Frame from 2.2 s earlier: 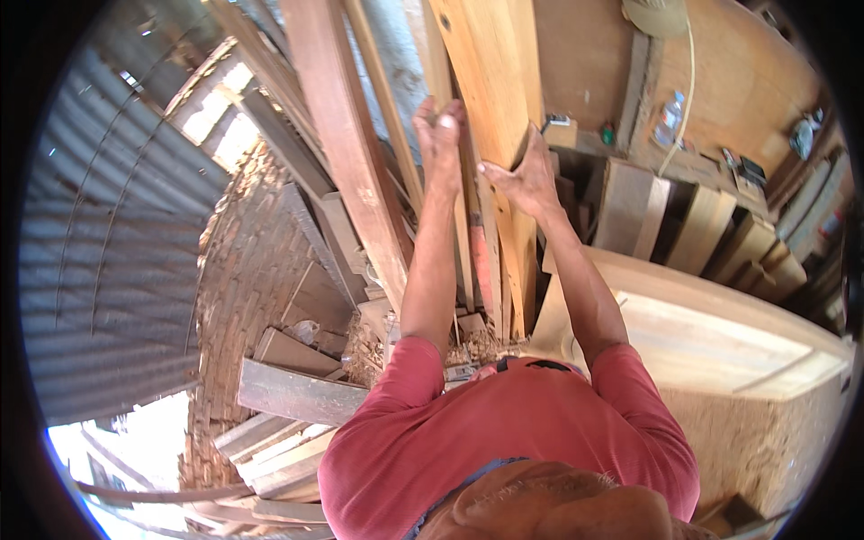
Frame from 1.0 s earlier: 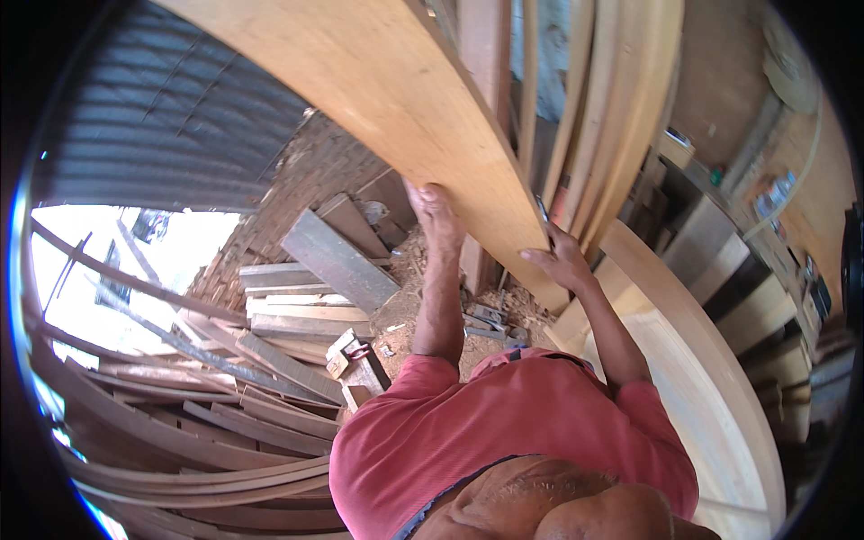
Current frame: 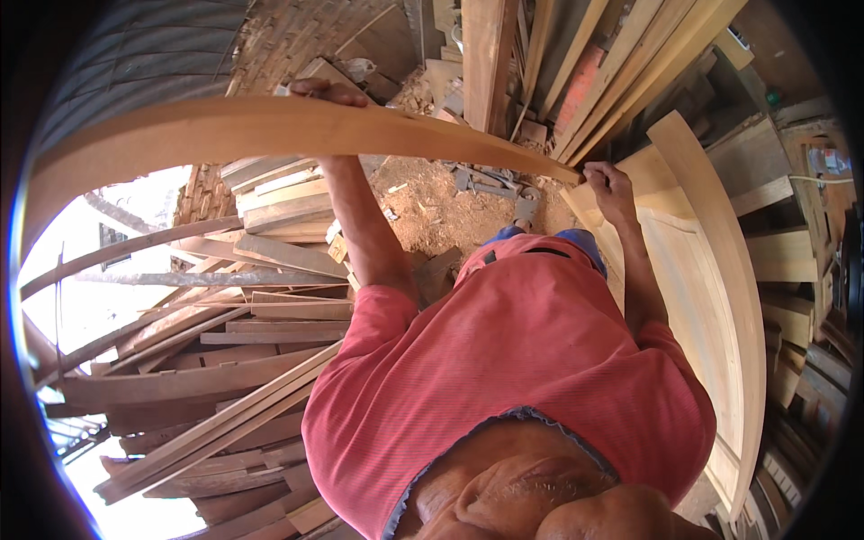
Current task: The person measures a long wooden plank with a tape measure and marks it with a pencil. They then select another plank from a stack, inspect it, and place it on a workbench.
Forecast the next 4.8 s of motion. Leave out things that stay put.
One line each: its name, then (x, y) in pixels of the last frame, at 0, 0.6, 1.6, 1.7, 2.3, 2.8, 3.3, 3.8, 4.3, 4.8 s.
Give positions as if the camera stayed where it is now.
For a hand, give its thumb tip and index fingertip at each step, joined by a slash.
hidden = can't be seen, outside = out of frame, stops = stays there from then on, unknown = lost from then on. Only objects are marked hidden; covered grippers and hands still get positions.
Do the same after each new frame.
long pale wooden plank: (331, 131) (342, 185) (348, 143) (351, 102) outside (502, 23) outside outside outside outside
dark pencil: hidden (565, 169) (565, 134) (578, 130) (619, 83) (600, 68) (580, 54) (654, 162) (672, 243) (750, 286)
left hand: (284, 118)/(316, 85) (290, 138)/(328, 106) (310, 118)/(347, 59) (311, 111)/(359, 40) (488, 15)/outside outside outside outside outside outside
right hand: (587, 173)/(585, 170) (533, 200)/(554, 161) (539, 167)/(549, 144) (547, 161)/(561, 137) (577, 111)/(591, 92) (542, 74)/(556, 58) (537, 60)/(559, 53) (635, 150)/(644, 146) (660, 227)/(666, 226) (737, 260)/(745, 263)

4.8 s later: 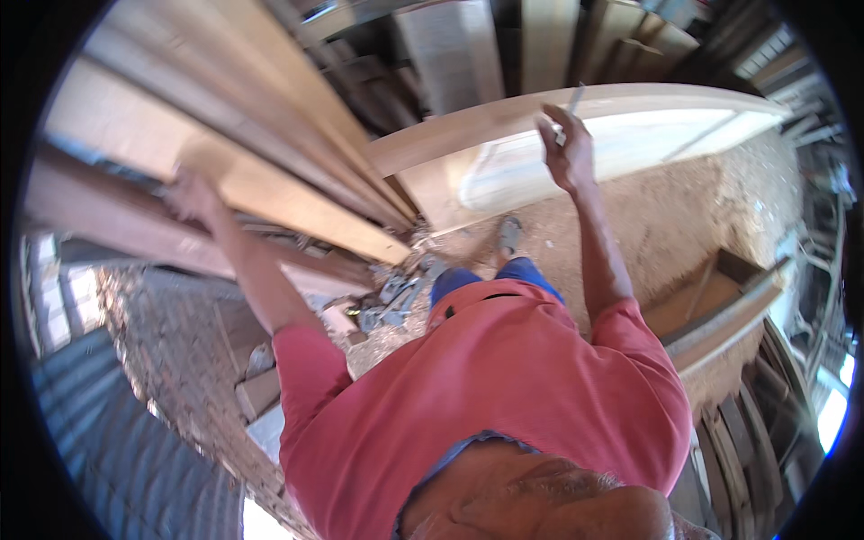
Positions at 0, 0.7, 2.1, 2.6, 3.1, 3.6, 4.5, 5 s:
long pale wooden plank: (223, 169) (228, 191) stops
long pale wooden plank with dark knots: (283, 81) (283, 81) (283, 81) (283, 81) (283, 81) (283, 81) (314, 90) (316, 141)
panelled wooden door: (594, 142) (572, 141) (522, 224) (503, 183) (509, 174) (546, 158) (577, 141) (577, 141)
dark pencil: (570, 111) (546, 74) hidden (562, 74) (550, 86) (540, 86) hidden hidden
left hand: (179, 160)/(173, 180) (350, 160)/(367, 153) (349, 211)/(371, 174) (360, 202)/(372, 177) (371, 199)/(370, 173) (417, 183)/(399, 169) (406, 333)/(396, 333) (359, 274)/(343, 267)
right hand: (538, 122)/(544, 109) (524, 89)/(527, 88) (541, 107)/(545, 101) (523, 126)/(533, 93) (519, 129)/(526, 99) (501, 110)/(503, 84) (244, 13)/outside (221, 77)/(244, 19)

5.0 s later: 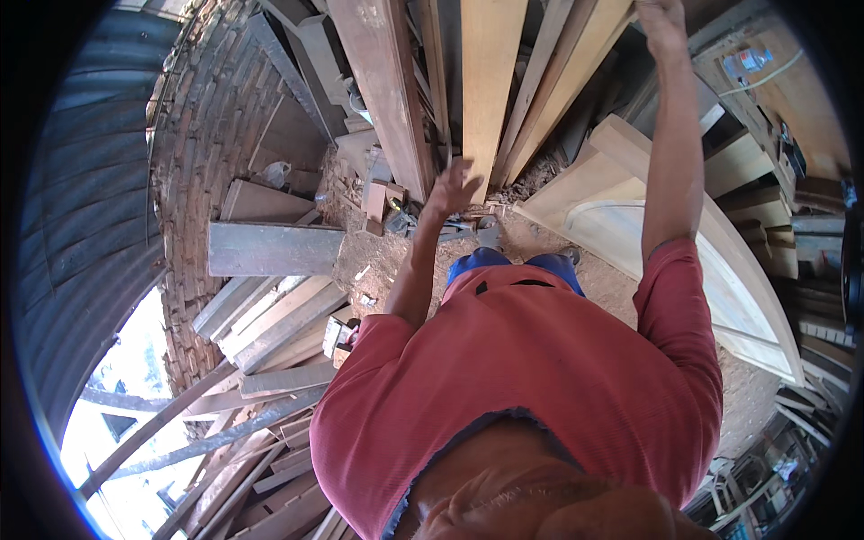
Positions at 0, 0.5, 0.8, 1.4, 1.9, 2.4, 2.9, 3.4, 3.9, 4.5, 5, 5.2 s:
long pale wooden plank with dark knots: (583, 67) outside (416, 67) (278, 212) (288, 236) (270, 168) (398, 129) (510, 140) (491, 217) (445, 120) (453, 166) (445, 159)
dark pencil: hidden (639, 56) (582, 80) (507, 151) (490, 161) (466, 162) (542, 198) (625, 317) (650, 431) (603, 539) (605, 377) (586, 352)
left hand: (481, 181)/(468, 162) (567, 91)/(502, 16) (483, 137)/(416, 84) (348, 227)/(319, 206) (370, 234)/(341, 221) (254, 252)/(195, 211) (184, 180)/(227, 54) (454, 197)/(521, 113) (574, 258)/(631, 265) (465, 112)/(515, 119) (467, 212)/(545, 209) (485, 257)/(557, 236)
right hand: outside (560, 73)/(605, 15) (562, 107)/(542, 89) (488, 208)/(487, 173) (477, 212)/(478, 195) (443, 228)/(450, 192) (485, 251)/(504, 215) (600, 318)/(610, 296) (648, 438)/(635, 426) outside (545, 393)/(573, 364) (528, 370)/(578, 331)

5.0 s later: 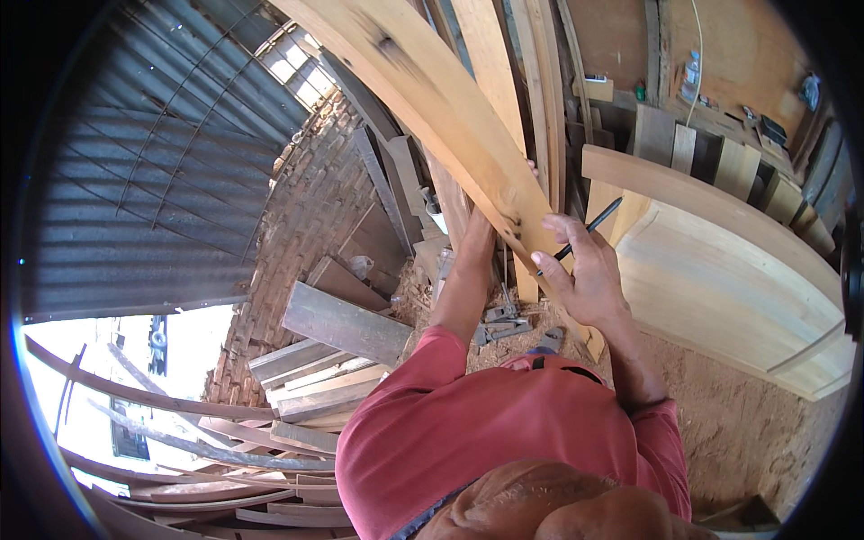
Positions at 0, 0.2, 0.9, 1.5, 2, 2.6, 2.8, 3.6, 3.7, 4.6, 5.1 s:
long pale wooden plank with dark knots: (466, 142) (462, 136) (595, 159) (657, 166) (616, 151) (630, 105) (633, 76) (557, 145) (539, 142) (524, 73) (536, 78)
dark pencil: (587, 229) (571, 229) (653, 222) (652, 264) hidden hidden hidden (576, 190) (565, 178) (588, 159) (631, 196)
left hand: (474, 159)/(514, 152) (479, 164)/(519, 154) (573, 173)/(574, 159) (625, 189)/(625, 162) (582, 159)/(588, 142) (617, 132)/(600, 126) (625, 144)/(604, 134) (538, 159)/(539, 145) (520, 147)/(525, 148) (514, 101)/(520, 108) (529, 89)/(526, 98)
right hand: (542, 257)/(554, 222) (530, 258)/(553, 205) (609, 252)/(617, 223) (655, 226)/(658, 207) (624, 197)/(625, 183) (642, 155)/(634, 150) (647, 141)/(638, 137) (567, 152)/(566, 139) (553, 137)/(551, 126) (571, 147)/(572, 146) (626, 178)/(618, 180)

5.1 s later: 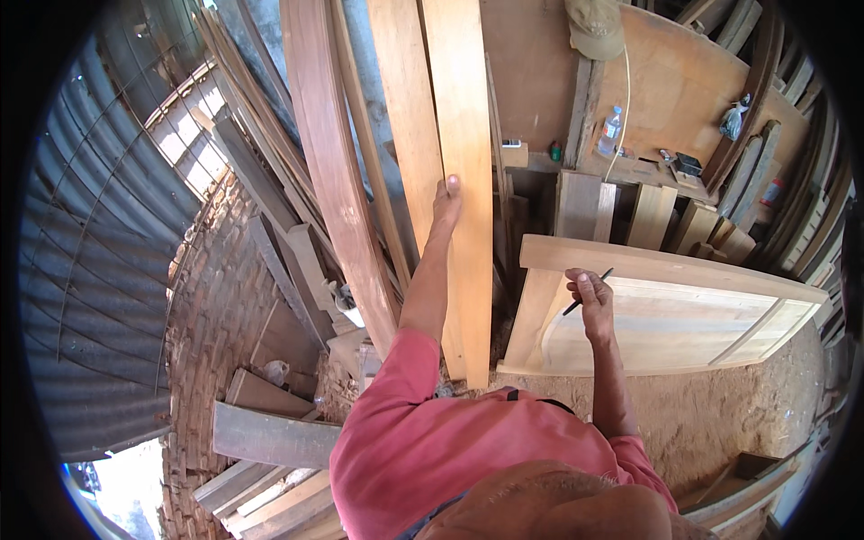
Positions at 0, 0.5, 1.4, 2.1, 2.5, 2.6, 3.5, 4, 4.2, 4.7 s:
long pale wooden plank: (412, 135) (424, 181) (385, 236) (324, 275) (315, 304) (310, 307) (365, 277) (451, 298) (467, 300) (464, 268)
long pale wooden plank with dark knots: (467, 162) (473, 224) stops
dark pencil: (587, 292) (619, 337) (549, 310) (457, 314) (552, 338) (564, 343) (521, 250) (464, 206) (474, 207) (477, 310)
left hand: (456, 174)/(447, 181) (412, 169)/(379, 161) (374, 220)/(364, 208) (353, 327)/(343, 327) (330, 343)/(326, 325) (325, 346)/(320, 329) (401, 317)/(371, 307) (461, 327)/(434, 310) (467, 333)/(445, 313) (461, 320)/(436, 302)
right hand: (582, 275)/(570, 275) (620, 319)/(609, 318) (537, 297)/(532, 295) (440, 340)/(440, 312) (537, 351)/(536, 344) (551, 356)/(548, 349) (502, 265)/(490, 240) (486, 262)/(469, 227) (503, 244)/(482, 240) (469, 288)/(461, 267)

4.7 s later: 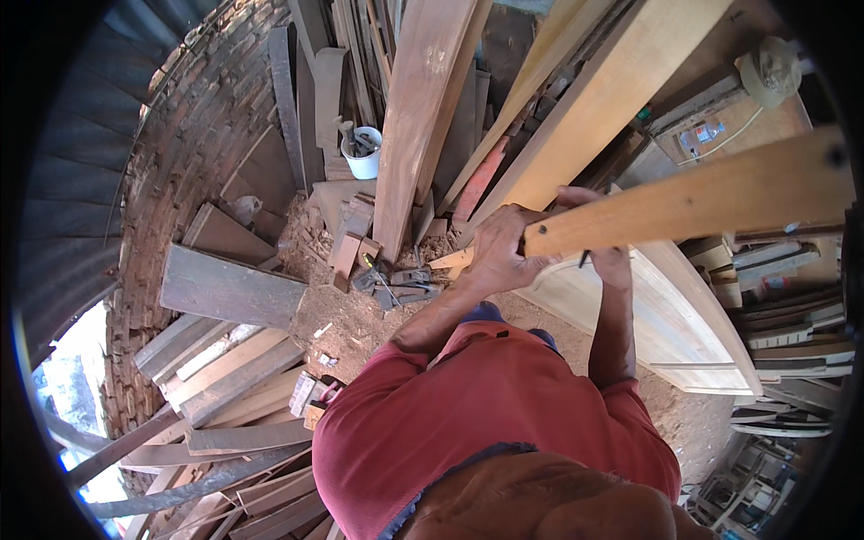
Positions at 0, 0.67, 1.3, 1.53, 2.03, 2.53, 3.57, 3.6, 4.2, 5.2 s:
long pale wooden plank: (614, 220) (620, 207) (683, 347) (677, 362) (628, 384) (617, 395) (605, 374) (607, 373) (665, 414) (682, 483)
dark pencil: (585, 258) (622, 325) (644, 373) (645, 392) hidden hidden hidden hidden (641, 422) (675, 531)
left hand: (561, 259)/(538, 223) (609, 217)/(585, 156) (697, 364)/(701, 319) (509, 329)/(548, 284) (421, 330)/(428, 307) (501, 344)/(491, 317) (614, 368)/(596, 366) (618, 364)/(600, 362) (664, 387)/(645, 404) (689, 470)/(676, 489)
right hand: (599, 238)/(576, 196) (596, 260)/(593, 218) (679, 365)/(672, 318) (673, 390)/(668, 349) (654, 410)/(649, 388) (643, 417)/(638, 408) (599, 374)/(590, 364) (601, 374)/(592, 364) (663, 427)/(651, 412) (686, 508)/(686, 505)

